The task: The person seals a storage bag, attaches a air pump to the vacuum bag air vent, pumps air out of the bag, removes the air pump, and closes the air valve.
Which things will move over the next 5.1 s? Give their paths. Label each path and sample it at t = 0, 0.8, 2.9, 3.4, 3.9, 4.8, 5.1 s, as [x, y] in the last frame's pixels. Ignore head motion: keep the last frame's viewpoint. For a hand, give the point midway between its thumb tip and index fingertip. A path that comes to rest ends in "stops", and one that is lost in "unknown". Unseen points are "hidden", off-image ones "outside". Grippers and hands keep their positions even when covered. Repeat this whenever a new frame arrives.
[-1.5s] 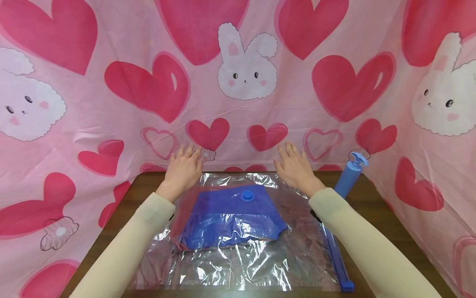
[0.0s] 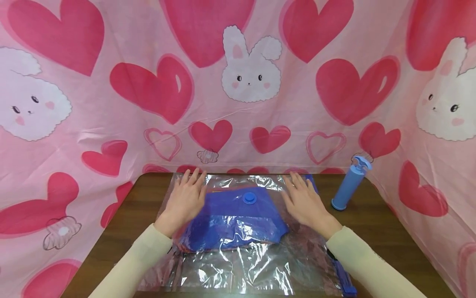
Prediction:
small blue sealing slider clip: [350, 291] hidden hidden [346, 285] [340, 264] [336, 257] [339, 252]
left hand: [204, 181] [239, 209] [326, 290] [330, 294] [331, 286] [329, 265] [330, 264]
right hand: [284, 185] [291, 214] [347, 286] [343, 289] [342, 271] [333, 261] [338, 259]

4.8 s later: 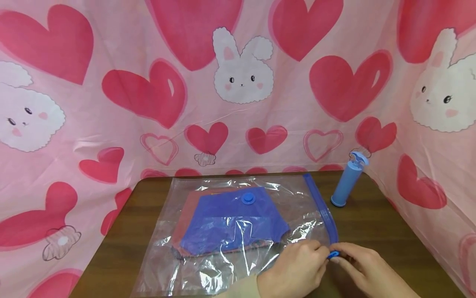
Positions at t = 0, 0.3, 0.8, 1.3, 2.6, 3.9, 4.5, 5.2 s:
small blue sealing slider clip: [334, 255] [335, 250] [336, 246] [333, 245] hidden [331, 236] stops
left hand: [328, 262] [328, 262] [329, 258] [326, 255] [326, 249] [326, 246] [330, 242] [326, 247]
right hand: [332, 259] [336, 256] [337, 250] [332, 249] [328, 246] [330, 238] stops

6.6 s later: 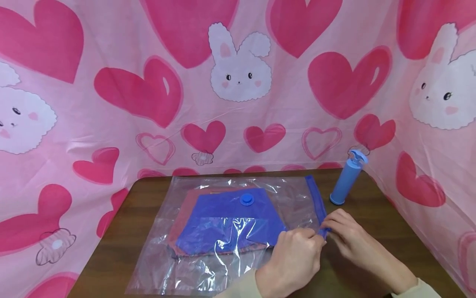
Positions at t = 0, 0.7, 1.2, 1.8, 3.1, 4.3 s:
right hand: [326, 232] [325, 225] [325, 226] [325, 223] [322, 216] [321, 213]

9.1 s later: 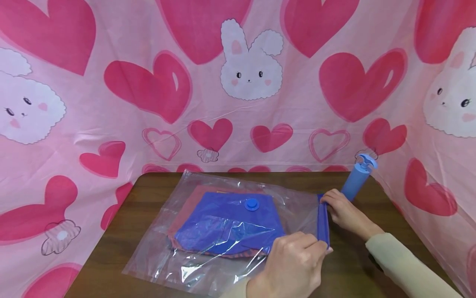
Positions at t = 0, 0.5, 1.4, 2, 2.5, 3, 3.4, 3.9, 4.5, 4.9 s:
left hand: [330, 253] [329, 257] [328, 258] [325, 255] [326, 263] [333, 271] [342, 289] outside [176, 195] [160, 206]
right hand: [326, 206] [324, 204] [325, 205] [325, 207] [329, 205] [338, 216] [338, 235] [336, 238] [335, 244] [334, 243]

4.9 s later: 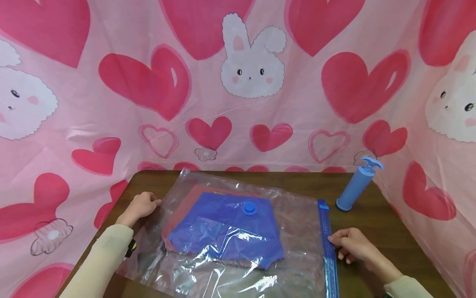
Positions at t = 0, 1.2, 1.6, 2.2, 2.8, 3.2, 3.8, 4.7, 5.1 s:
small blue sealing slider clip: [324, 206] [318, 193] [316, 189] [312, 183] stops
right hand: [332, 245] [334, 233] [332, 227] [329, 219] [330, 216] [330, 216] [323, 204] [271, 193] [258, 192]

